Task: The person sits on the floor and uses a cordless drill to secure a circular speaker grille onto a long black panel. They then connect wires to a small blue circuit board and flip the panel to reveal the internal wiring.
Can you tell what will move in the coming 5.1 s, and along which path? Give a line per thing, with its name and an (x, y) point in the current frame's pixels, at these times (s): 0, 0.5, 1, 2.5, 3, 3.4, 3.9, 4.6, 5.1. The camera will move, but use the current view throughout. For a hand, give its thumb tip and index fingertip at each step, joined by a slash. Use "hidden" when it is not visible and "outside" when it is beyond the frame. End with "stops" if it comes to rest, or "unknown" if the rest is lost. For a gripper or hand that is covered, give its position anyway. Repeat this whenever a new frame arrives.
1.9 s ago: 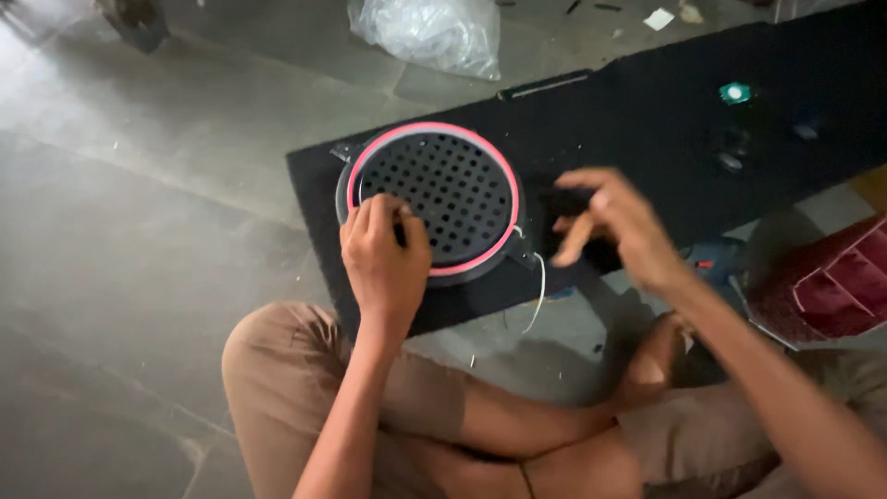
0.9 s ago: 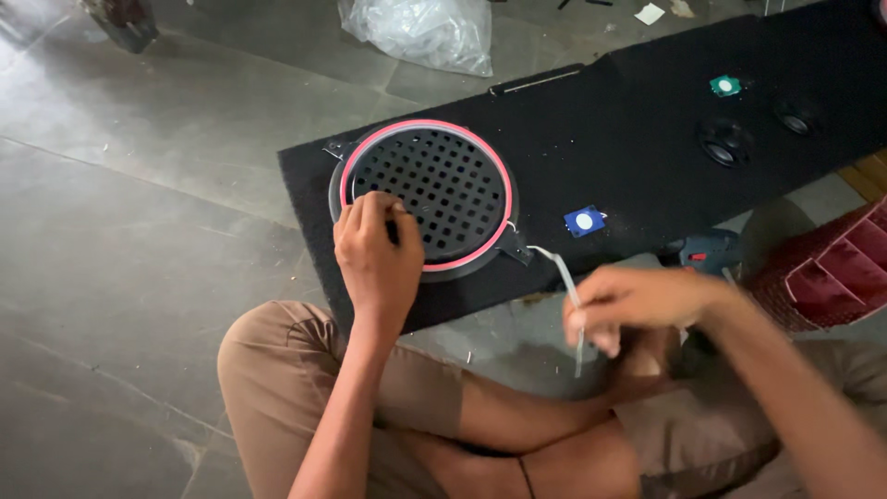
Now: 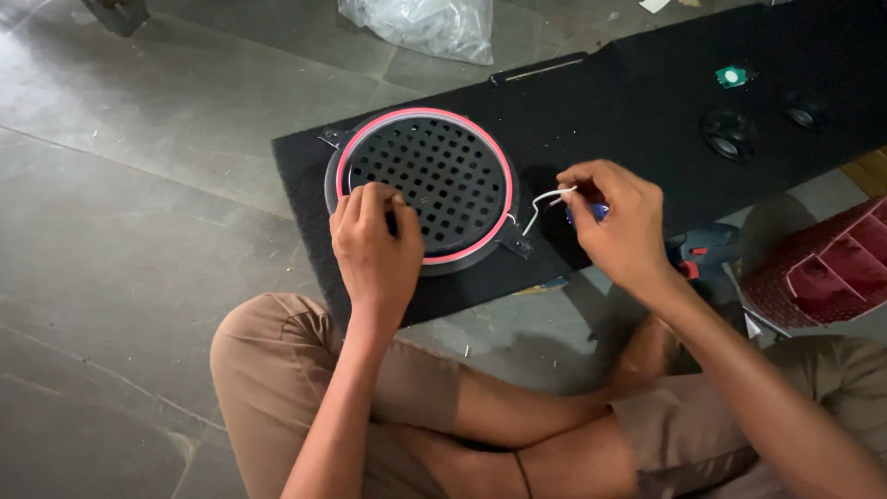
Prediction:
long black speaker panel: (646, 137) (646, 137) (646, 137) (646, 137) (646, 137) (646, 137) (646, 137) (670, 164) (647, 157)
white wire: (543, 198) (520, 206) (501, 197) (523, 197) (526, 214) hidden hidden (520, 240) (521, 302)
left hand: (396, 201)/(394, 200) (396, 200)/(394, 200) (395, 201)/(393, 201) (400, 201)/(397, 201) (522, 209)/(521, 197) (536, 219)/(523, 218) (525, 207)/(516, 209) (316, 266)/(314, 264) (339, 260)/(332, 273)
right hand: (564, 195)/(563, 180) (536, 212)/(541, 190) (532, 214)/(527, 182) (534, 222)/(532, 215) (545, 235)/(538, 225) (611, 270)/(614, 249) (528, 269)/(524, 261) (548, 295)/(555, 288) (534, 341)/(537, 331)

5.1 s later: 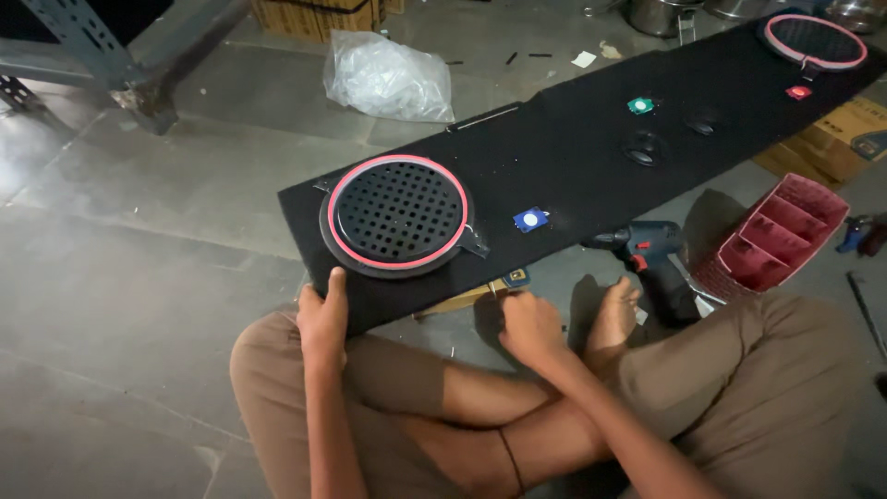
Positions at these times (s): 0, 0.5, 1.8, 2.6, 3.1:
white wire: (493, 292) (470, 312) stops
small yellow cardboard box: (471, 295) (484, 291) (604, 358) (261, 9) (266, 42)
left hand: (335, 270)/(330, 285) (324, 277)/(331, 284) (330, 286)/(338, 279) (351, 282)/(346, 278) (344, 280)/(330, 289)
right hand: (511, 328)/(513, 319) (525, 279)/(539, 278) (697, 407)/(690, 368) (369, 70)/(395, 48) (653, 245)/(663, 242)

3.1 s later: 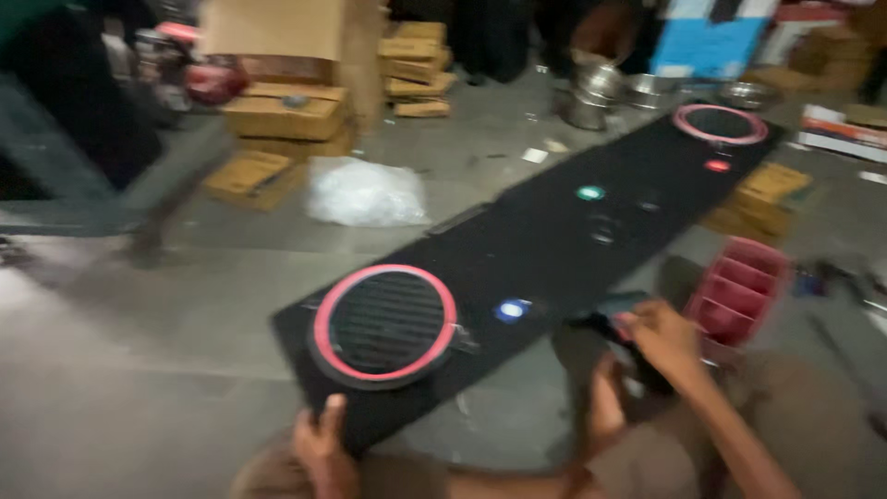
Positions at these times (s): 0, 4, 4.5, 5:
long black speaker panel: (552, 245) (617, 233) (599, 222) (599, 209)
right hand: (626, 318)/(635, 313) (580, 289)/(588, 249) (583, 293)/(589, 238) (587, 261)/(611, 215)

